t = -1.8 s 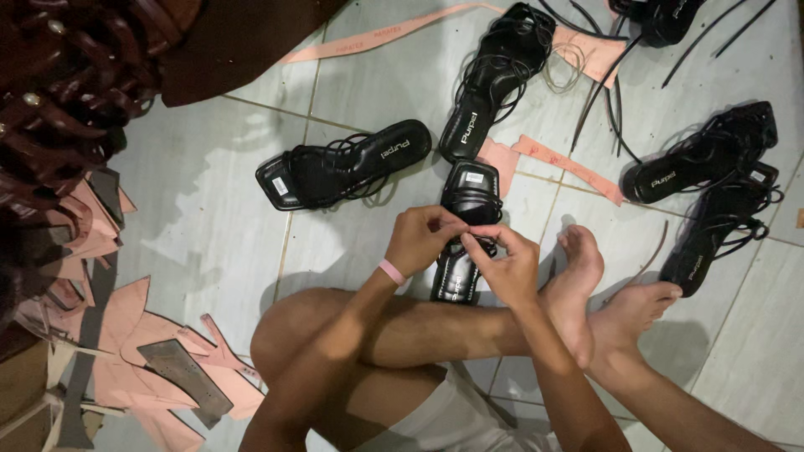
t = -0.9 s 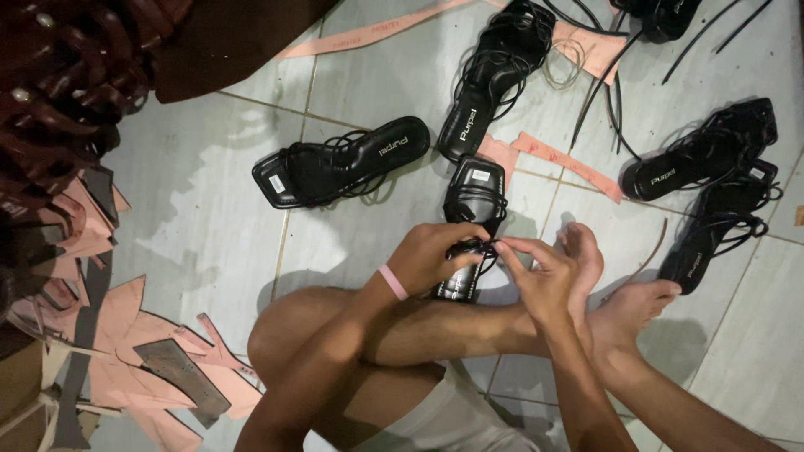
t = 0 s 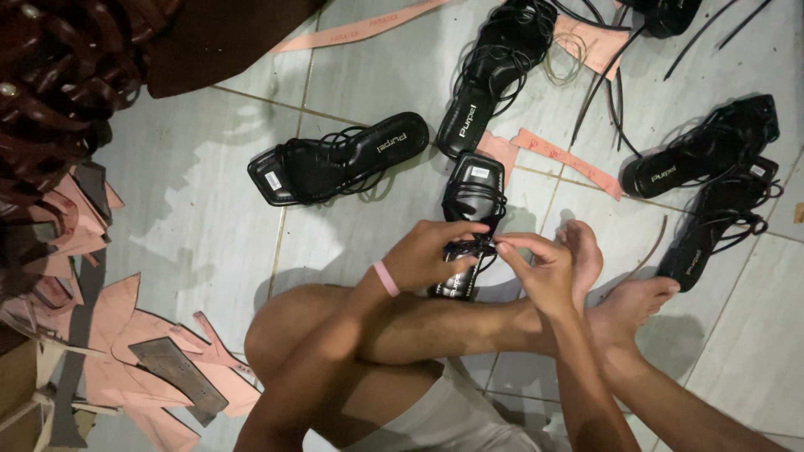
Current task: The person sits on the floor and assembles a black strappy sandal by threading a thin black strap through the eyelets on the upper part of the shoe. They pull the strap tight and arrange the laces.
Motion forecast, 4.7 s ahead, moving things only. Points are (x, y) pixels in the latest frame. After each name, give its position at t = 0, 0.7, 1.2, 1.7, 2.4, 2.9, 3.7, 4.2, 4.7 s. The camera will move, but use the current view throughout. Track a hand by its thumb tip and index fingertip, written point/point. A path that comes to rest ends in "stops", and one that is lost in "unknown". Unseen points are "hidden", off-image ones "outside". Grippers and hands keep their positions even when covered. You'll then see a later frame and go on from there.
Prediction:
left hand: (473, 262)/(485, 229) (483, 262)/(482, 212) (483, 259)/(479, 221) (477, 228)/(481, 228) (481, 256)/(480, 237) (475, 236)/(476, 231) (477, 236)/(467, 237) (486, 248)/(486, 228) (481, 239)/(484, 229)
right hand: (500, 248)/(499, 240) (492, 251)/(485, 241) (487, 243)/(487, 239) (502, 229)/(493, 220) (499, 248)/(501, 241) (502, 246)/(507, 231) (477, 256)/(486, 243) (492, 256)/(491, 244) (509, 259)/(505, 260)

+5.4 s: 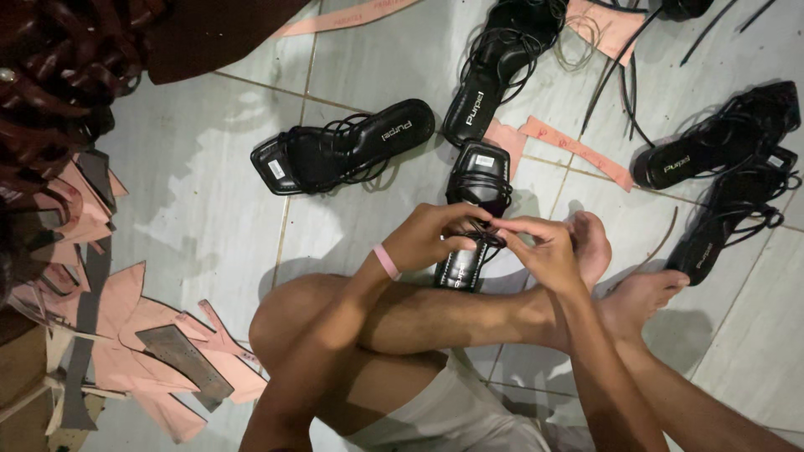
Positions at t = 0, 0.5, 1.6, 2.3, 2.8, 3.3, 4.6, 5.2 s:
left hand: (475, 246)/(489, 214) (475, 242)/(483, 203) (477, 221)/(481, 199) (490, 237)/(488, 221) (466, 244)/(483, 202) (470, 252)/(487, 204) (481, 258)/(490, 228) (476, 258)/(493, 208)
right hand: (503, 234)/(496, 220) (511, 227)/(505, 216) (498, 233)/(491, 223) (495, 224)/(490, 226) (520, 226)/(514, 218) (502, 242)/(495, 226) (501, 233)/(504, 228) (513, 228)/(506, 214)

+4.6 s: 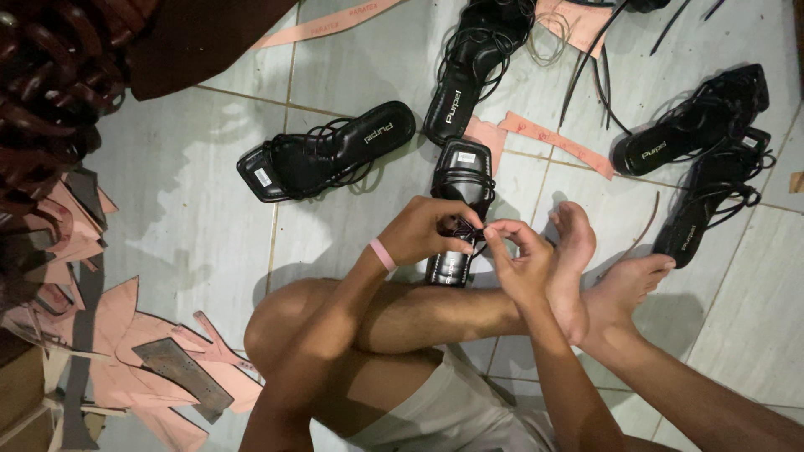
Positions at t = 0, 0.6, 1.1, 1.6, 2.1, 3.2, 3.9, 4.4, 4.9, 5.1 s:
black strappy sandal: (457, 211) (460, 209) (459, 208) (459, 208) (458, 208) (456, 207) (453, 211) (455, 212) (479, 206) (503, 199)
left hand: (470, 255)/(477, 225) (464, 255)/(479, 204) (477, 240)/(474, 221) (457, 245)/(461, 206) (473, 233)/(471, 207) (469, 240)/(474, 199) (483, 241)/(476, 219) (447, 250)/(452, 205) (465, 238)/(465, 202) (482, 253)/(484, 215)
right hand: (490, 229)/(493, 225) (501, 224)/(495, 210) (486, 223)/(481, 223) (487, 233)/(488, 223) (481, 229)/(483, 223) (481, 216)/(472, 211) (483, 214)/(473, 211) (493, 234)/(479, 216) (482, 248)/(491, 227) (497, 243)/(512, 228)

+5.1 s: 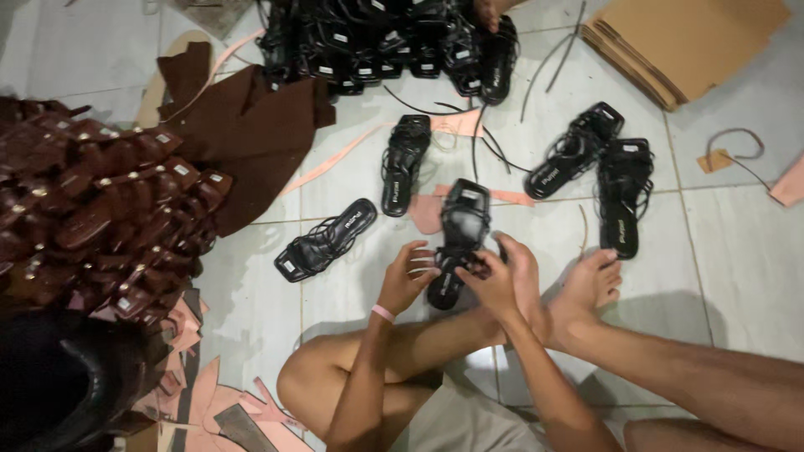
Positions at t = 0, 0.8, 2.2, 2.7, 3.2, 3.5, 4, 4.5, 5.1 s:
black strappy sandal: (459, 242) (548, 203) (614, 181) stops
black strappy sandal: (325, 241) (326, 238) (406, 262) (410, 265) (407, 262) stops
thin black strap: (498, 149) (498, 149) (488, 152) (446, 188) (482, 173) (459, 189) (469, 179) (450, 180) (450, 180)
thin black strap: (502, 159) (502, 159) (502, 159) (502, 159) (502, 159) (502, 159) (502, 159) (480, 163) (471, 189)
left hand: (435, 273)/(426, 246) (326, 240)/(322, 227) (419, 270)/(418, 253) (397, 237)/(398, 230) (387, 234)/(386, 225) stops
right hand: (457, 271)/(467, 258) (550, 210)/(561, 202) (508, 170)/(514, 173) (488, 230)/(492, 226) (529, 214)/(536, 210) (507, 244)/(517, 236) (527, 201)/(537, 190) (483, 169)/(485, 163) (477, 211)/(476, 207)

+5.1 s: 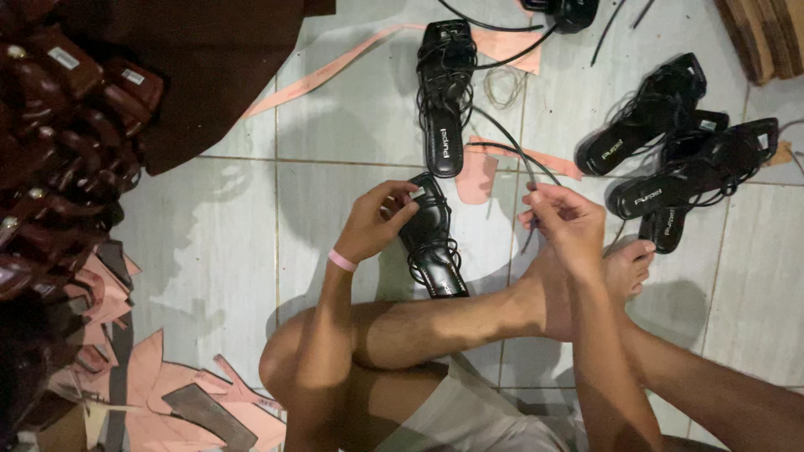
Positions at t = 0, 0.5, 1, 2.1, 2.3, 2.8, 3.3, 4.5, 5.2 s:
thin black strap: (523, 157) (423, 135) (440, 164) (470, 162) (480, 166) (480, 161) (442, 181) (430, 199) (470, 299)
left hand: (414, 208)/(414, 191) (438, 230)/(438, 224) (429, 227)/(429, 224) (440, 224)/(442, 216) (427, 214)/(429, 205) (438, 218)/(436, 209) (435, 223)/(435, 217) (434, 261)/(436, 262) (432, 252)/(431, 252)
right hand: (535, 197)/(531, 188) (438, 191)/(440, 181) (440, 175)/(442, 165) (495, 159)/(494, 167) (501, 170)/(496, 170) (505, 166)/(504, 157) (445, 210)/(442, 201) (434, 228)/(427, 221) (458, 282)/(453, 274)

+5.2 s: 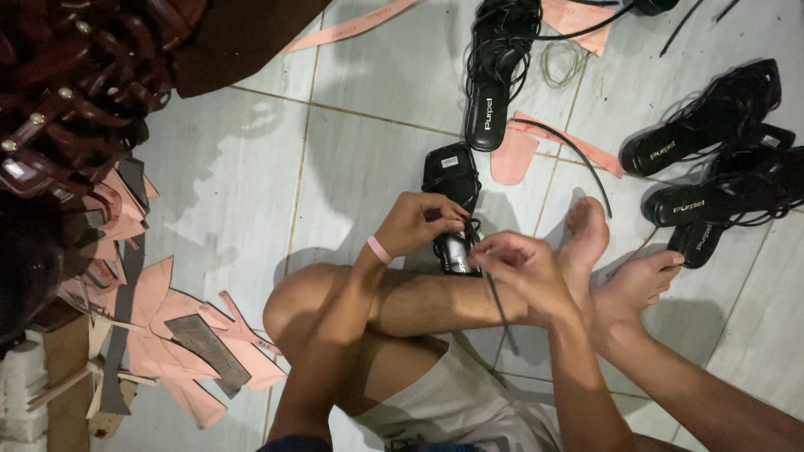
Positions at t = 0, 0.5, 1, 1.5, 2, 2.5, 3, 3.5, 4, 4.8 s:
thin black strap: (489, 279) (490, 290) (474, 277) (504, 219) (548, 204) (525, 183) (531, 176) (545, 200) (475, 208) (494, 250)
left hand: (458, 225)/(456, 225) (456, 229)/(451, 227) (456, 222)/(439, 217) (420, 197)/(440, 170) (450, 228)/(465, 226) (452, 223)/(457, 225) (468, 220)/(468, 216) (465, 227)/(479, 215) (459, 225)/(465, 215) (458, 219)/(458, 217)
right hand: (480, 260)/(476, 251) (478, 274)/(474, 250) (487, 291)/(478, 273) (513, 232)/(510, 214) (486, 186)/(497, 188) (473, 186)/(506, 186) (491, 170)/(505, 177) (460, 170)/(460, 167) (479, 204)/(471, 191) (498, 259)/(488, 252)

